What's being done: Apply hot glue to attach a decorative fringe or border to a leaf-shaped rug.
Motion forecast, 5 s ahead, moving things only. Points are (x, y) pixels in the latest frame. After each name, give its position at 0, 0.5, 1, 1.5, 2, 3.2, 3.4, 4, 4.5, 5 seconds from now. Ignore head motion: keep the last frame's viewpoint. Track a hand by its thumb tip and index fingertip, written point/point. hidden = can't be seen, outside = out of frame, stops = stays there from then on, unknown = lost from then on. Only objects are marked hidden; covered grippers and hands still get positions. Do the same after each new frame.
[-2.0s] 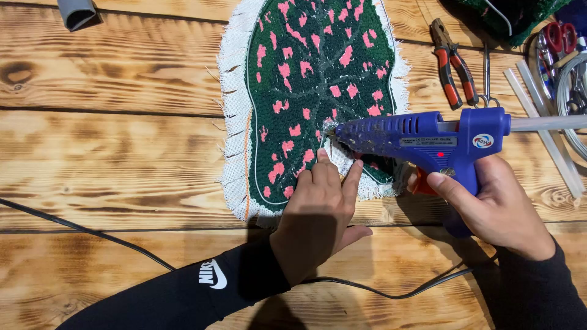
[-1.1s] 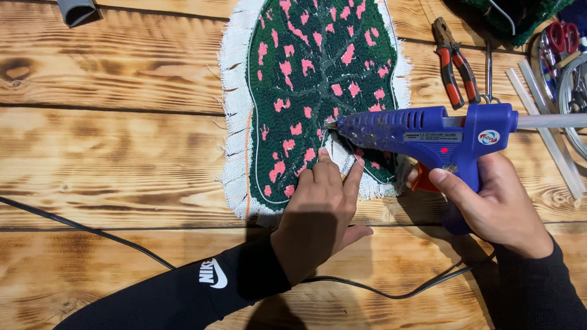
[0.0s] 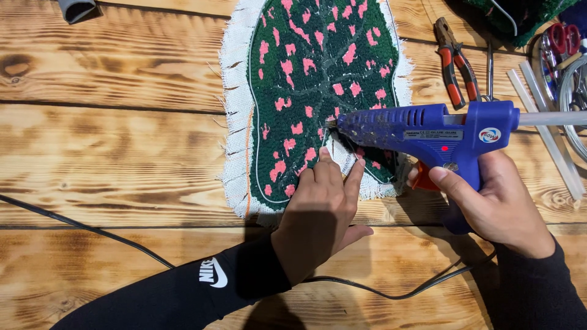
right hand: (434, 173)/(428, 155) (434, 173)/(430, 151) (439, 171)/(438, 145) (439, 175)/(435, 157) (439, 175)/(433, 159) (442, 175)/(437, 157) (443, 176)/(440, 157) (444, 177)/(441, 157) (440, 176)/(434, 157) (433, 175)/(431, 149)

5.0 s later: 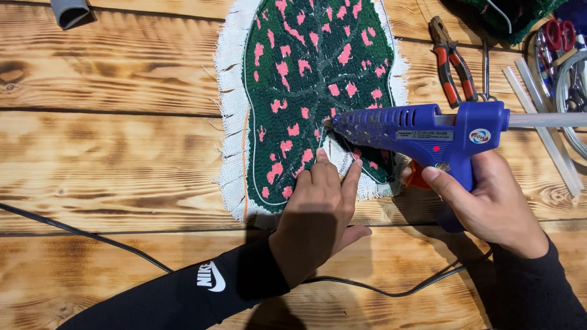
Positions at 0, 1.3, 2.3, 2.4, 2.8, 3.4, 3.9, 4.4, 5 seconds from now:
blue hot glue gun: (438, 138) (460, 130) (468, 143) (468, 145) (462, 154) (463, 157) (461, 157) (465, 158) (461, 154)
right hand: (429, 172)/(427, 147) (455, 168)/(446, 142) (461, 178)/(451, 159) (464, 181)/(458, 161) (456, 192)/(448, 171) (458, 193)/(452, 174) (454, 192)/(450, 178) (459, 195)/(456, 178) (454, 190)/(450, 175)

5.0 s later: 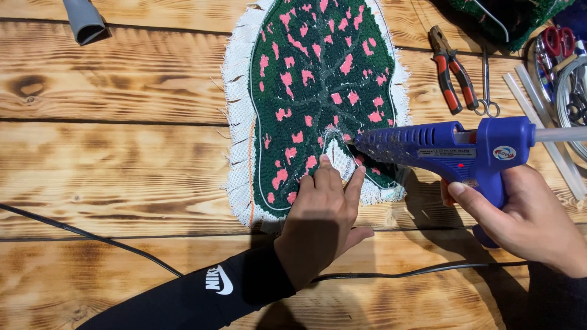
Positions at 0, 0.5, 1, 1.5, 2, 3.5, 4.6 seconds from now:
right hand: (456, 192)/(451, 177) (459, 194)/(455, 179) (458, 192)/(453, 180) (450, 203)/(453, 195) (454, 201)/(456, 190) (456, 203)/(448, 189) (450, 198)/(457, 191)

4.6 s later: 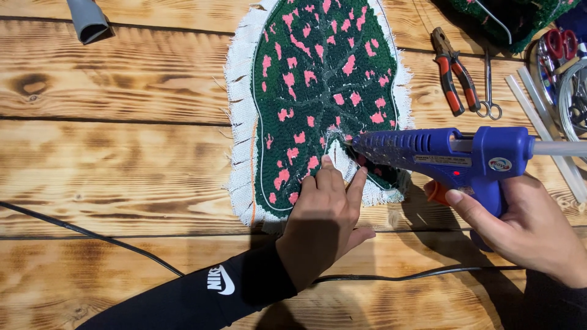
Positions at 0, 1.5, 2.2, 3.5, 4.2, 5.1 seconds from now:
blue hot glue gun: (458, 162) (465, 165) (469, 159) (467, 166) (462, 169) (461, 170)
right hand: (449, 198)/(456, 191) (459, 203)/(460, 193) (460, 196)/(460, 180) (460, 204)/(457, 186) (457, 207)/(453, 193) (454, 207)/(459, 196)

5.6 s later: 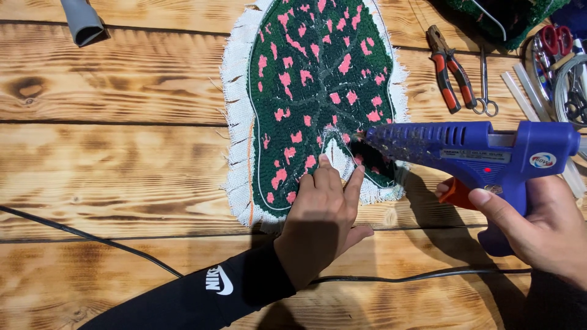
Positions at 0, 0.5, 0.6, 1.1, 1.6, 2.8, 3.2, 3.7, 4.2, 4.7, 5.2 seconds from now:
blue hot glue gun: (487, 159) (476, 158) (477, 158) (472, 158) (475, 158) (489, 146) (471, 127) (459, 121) (450, 122) (463, 117) (490, 102)
right hand: (475, 194)/(468, 169) (468, 195)/(457, 173) (467, 191)/(454, 170) (466, 193)/(455, 168) (470, 195)/(463, 179) (475, 179)/(461, 153) (460, 162)/(449, 139) (454, 157)/(437, 134) (446, 156)/(428, 136) (477, 142)/(441, 136) (519, 128)/(475, 122)

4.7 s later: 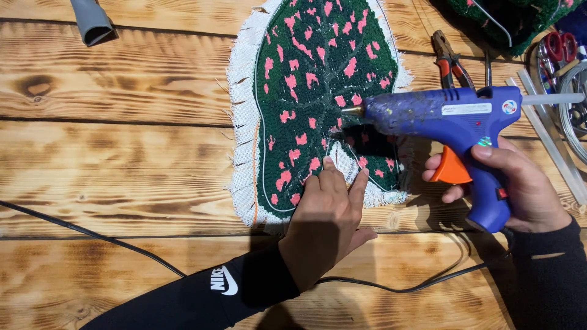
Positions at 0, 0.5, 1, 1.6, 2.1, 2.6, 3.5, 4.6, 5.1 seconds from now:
blue hot glue gun: (464, 122) (490, 108) (471, 127) (459, 133) (458, 132) (458, 133) (446, 145) (443, 136) (443, 136)
left hand: (371, 235)/(359, 167) (371, 236)/(360, 167) (372, 235)/(361, 168) (373, 232)/(361, 165) (372, 230)/(359, 165) (369, 238)/(355, 170) (366, 250)/(366, 172) (367, 252)/(365, 173) (368, 253)/(360, 180)
right hand: (478, 146)/(442, 141) (519, 133)/(476, 127) (501, 148)/(461, 138) (488, 153)/(449, 149) (488, 150)/(448, 150) (487, 150)/(449, 151) (473, 156)/(435, 160) (426, 187)/(439, 166) (368, 217)/(368, 167)

